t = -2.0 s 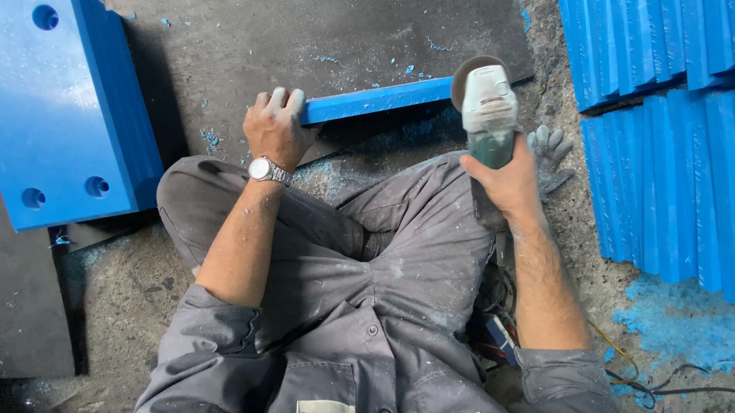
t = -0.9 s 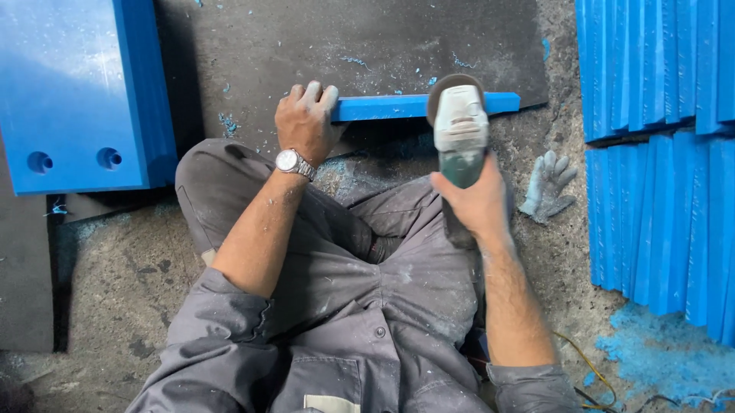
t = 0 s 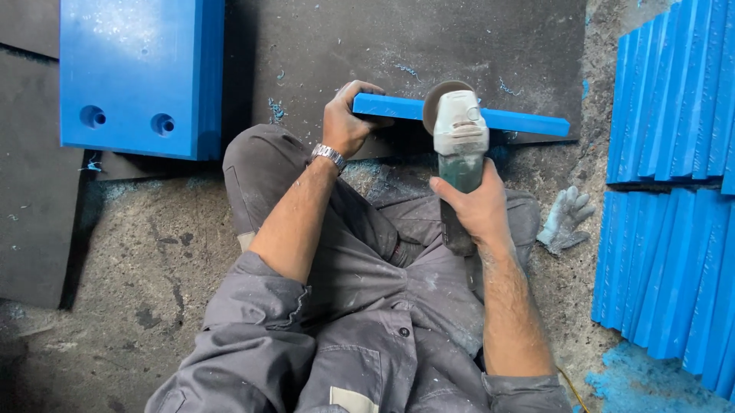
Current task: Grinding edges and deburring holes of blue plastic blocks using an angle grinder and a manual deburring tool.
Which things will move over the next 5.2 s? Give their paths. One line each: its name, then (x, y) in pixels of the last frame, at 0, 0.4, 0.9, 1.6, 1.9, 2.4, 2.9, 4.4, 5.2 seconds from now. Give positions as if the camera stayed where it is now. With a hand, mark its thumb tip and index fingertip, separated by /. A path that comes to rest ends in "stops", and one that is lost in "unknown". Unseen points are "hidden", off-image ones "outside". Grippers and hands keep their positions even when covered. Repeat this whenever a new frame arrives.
green and white angle grinder: (459, 158) (473, 164) (476, 161) (441, 149) (401, 148) (436, 177) (400, 173) (593, 218) (561, 189)
left hand: (381, 117)/(376, 93) (372, 116)/(375, 90) (370, 113)/(371, 85) (362, 119)/(371, 87) (368, 116)/(367, 85) (375, 119)/(373, 90) (386, 117)/(370, 94) (383, 125)/(367, 97) (385, 117)/(375, 91)
right hand: (433, 182)/(463, 161) (446, 183)/(475, 163) (449, 178)/(478, 163) (412, 172)/(445, 150) (381, 176)/(410, 146) (420, 209)/(430, 175) (385, 194)/(396, 172) (577, 220)/(581, 209) (544, 199)/(550, 186)

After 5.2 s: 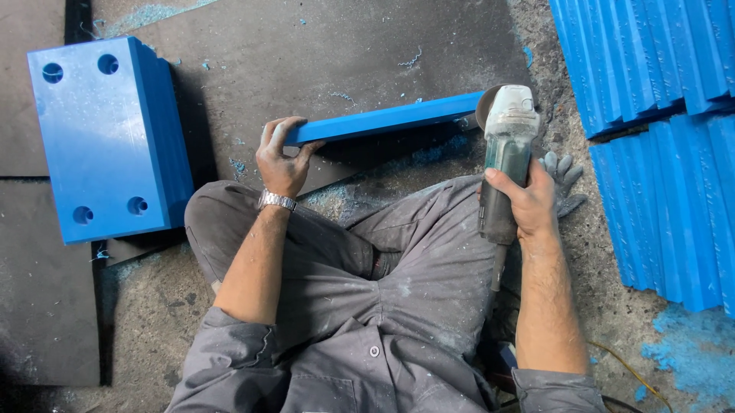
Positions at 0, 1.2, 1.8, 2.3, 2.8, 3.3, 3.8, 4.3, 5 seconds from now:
green and white angle grinder: (506, 158) (581, 244) (562, 228) (523, 219) (514, 216) (508, 207) (497, 204) (505, 199) (492, 205)
blue plastic block with four holes: (388, 120) (388, 138) (427, 64) (397, 117) (393, 124) (392, 123) (389, 120) stops
left hand: (321, 140)/(302, 120) (452, 130)/(464, 106) (399, 67)/(379, 33) (355, 143)/(350, 118) (379, 158)/(363, 135) (375, 152)/(356, 132) stops
right hand: (490, 174)/(499, 158) (572, 263)/(574, 239) (552, 255)/(547, 225) (504, 257)/(510, 219) (493, 251)/(508, 213) (483, 239)/(498, 206) (471, 236)/(489, 203) (471, 234)/(490, 202) (462, 237)/(481, 205)

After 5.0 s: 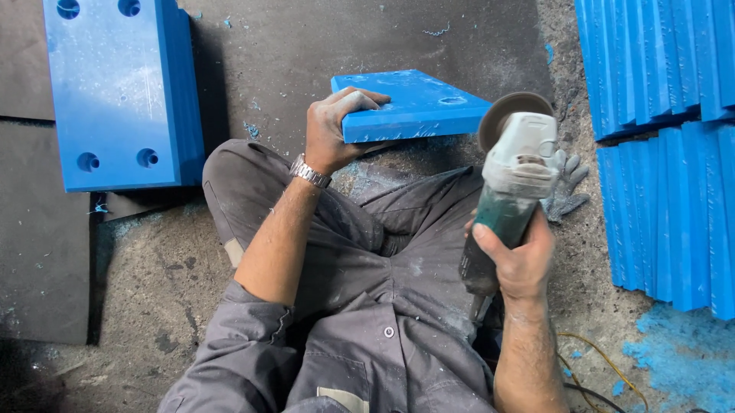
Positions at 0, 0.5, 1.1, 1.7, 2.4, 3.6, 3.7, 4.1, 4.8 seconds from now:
green and white angle grinder: (510, 196) (503, 192) (455, 193) (443, 199) (451, 204) (580, 235) (590, 242) (579, 246) (542, 218)
blue plastic block with four holes: (408, 104) (402, 102) (398, 99) (396, 100) (398, 101) (417, 99) (423, 88) (422, 47) (398, 107)
left hand: (394, 133)/(377, 112) (392, 134)/(373, 108) (385, 130)/(370, 105) (385, 128)/(371, 102) (387, 131)/(374, 104) (395, 126)/(380, 89) (409, 101)/(381, 55) (471, 32)/outside (326, 124)/(320, 99)
right hand: (478, 227)/(497, 197) (470, 223)/(487, 194) (425, 232)/(445, 197) (412, 240)/(436, 202) (424, 248)/(442, 206) (576, 258)/(572, 221) (586, 270)/(579, 232) (576, 274)/(562, 238) (533, 244)/(531, 213)

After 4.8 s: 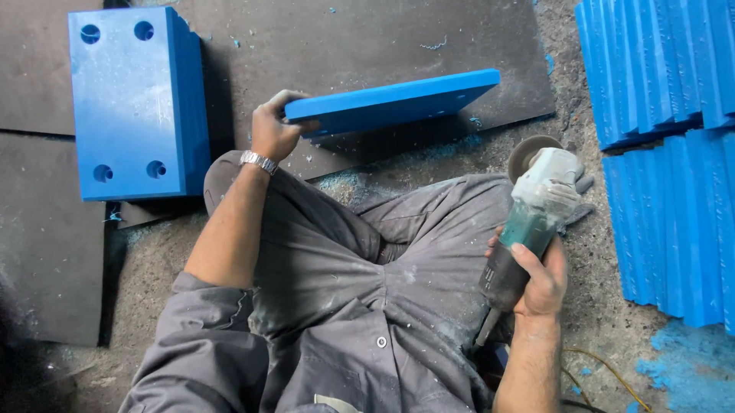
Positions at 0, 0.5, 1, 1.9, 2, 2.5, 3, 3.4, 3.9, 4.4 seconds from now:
green and white angle grinder: (531, 220) (505, 181) (499, 173) (501, 148) (480, 147) (487, 149) (370, 145) (399, 141) (339, 142) (323, 144)
blue plastic block with four holes: (390, 106) (396, 107) (405, 106) (392, 109) (391, 109) (388, 107) (391, 103) (388, 100) (397, 98) (399, 99)
right hand: (519, 246)/(520, 215) (488, 200)/(503, 176) (482, 188)/(497, 168) (483, 164)/(499, 147) (459, 171)/(478, 150) (467, 169)/(481, 151) (358, 176)/(378, 137) (381, 166)/(397, 140) (330, 175)/(346, 135) (315, 177)/(330, 133)

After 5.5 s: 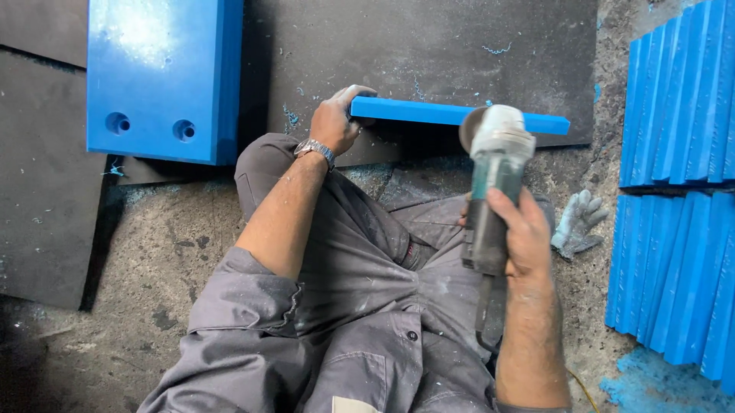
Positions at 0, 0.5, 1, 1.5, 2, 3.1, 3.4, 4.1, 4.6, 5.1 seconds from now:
green and white angle grinder: (495, 184) (632, 240) (586, 295) (583, 309) (557, 282) (585, 263) (603, 257) (556, 245) (598, 258) (489, 230)
blue plastic block with four holes: (459, 116) (460, 129) (434, 120) (464, 102) (509, 142) stops
left hand: (355, 119)/(371, 92) (378, 129)/(379, 96) (495, 128)/(508, 112) (531, 92)/(534, 57) (445, 136)/(467, 113) (444, 148)/(467, 126) (459, 154)/(469, 130) (445, 149)/(467, 131) stops
right hand: (490, 194)/(487, 178) (628, 248)/(623, 225) (574, 315)/(566, 285) (568, 327)/(560, 300) (537, 307)/(534, 278) (552, 286)/(568, 254) (570, 278)/(588, 250) (523, 275)/(547, 246) (568, 279)/(583, 250) (468, 273)/(497, 232)

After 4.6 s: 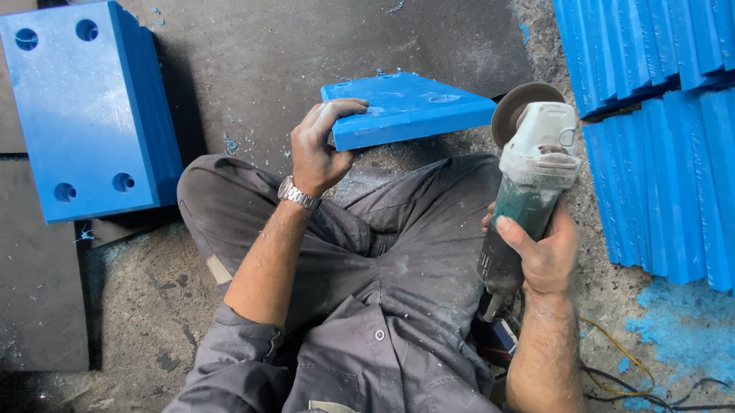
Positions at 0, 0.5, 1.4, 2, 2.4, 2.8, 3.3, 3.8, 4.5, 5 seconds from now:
green and white angle grinder: (528, 190) (414, 193) (447, 200) (467, 222) (387, 223) (469, 225) (500, 220) (599, 233) (555, 270) (513, 300)
blue plastic block with four holes: (405, 108) (404, 104) (397, 102) (399, 104) (396, 104) (404, 110) (405, 111) (408, 116) (395, 120) (402, 152)
left hand: (349, 132)/(359, 108) (355, 132)/(356, 105) (364, 133)/(363, 104) (355, 135)/(362, 104) (378, 145)/(362, 110) (362, 140)/(366, 116) (367, 141)/(368, 115) (341, 142)/(357, 115) (337, 141)/(305, 131) (393, 206)/(390, 172)
right hand: (501, 221)/(517, 187) (401, 242)/(426, 193) (419, 242)/(440, 202) (445, 261)/(457, 219) (381, 276)/(391, 229) (459, 256)/(458, 221) (490, 256)/(494, 214) (587, 263)/(586, 220) (534, 293)/(566, 267) (528, 366)/(508, 299)

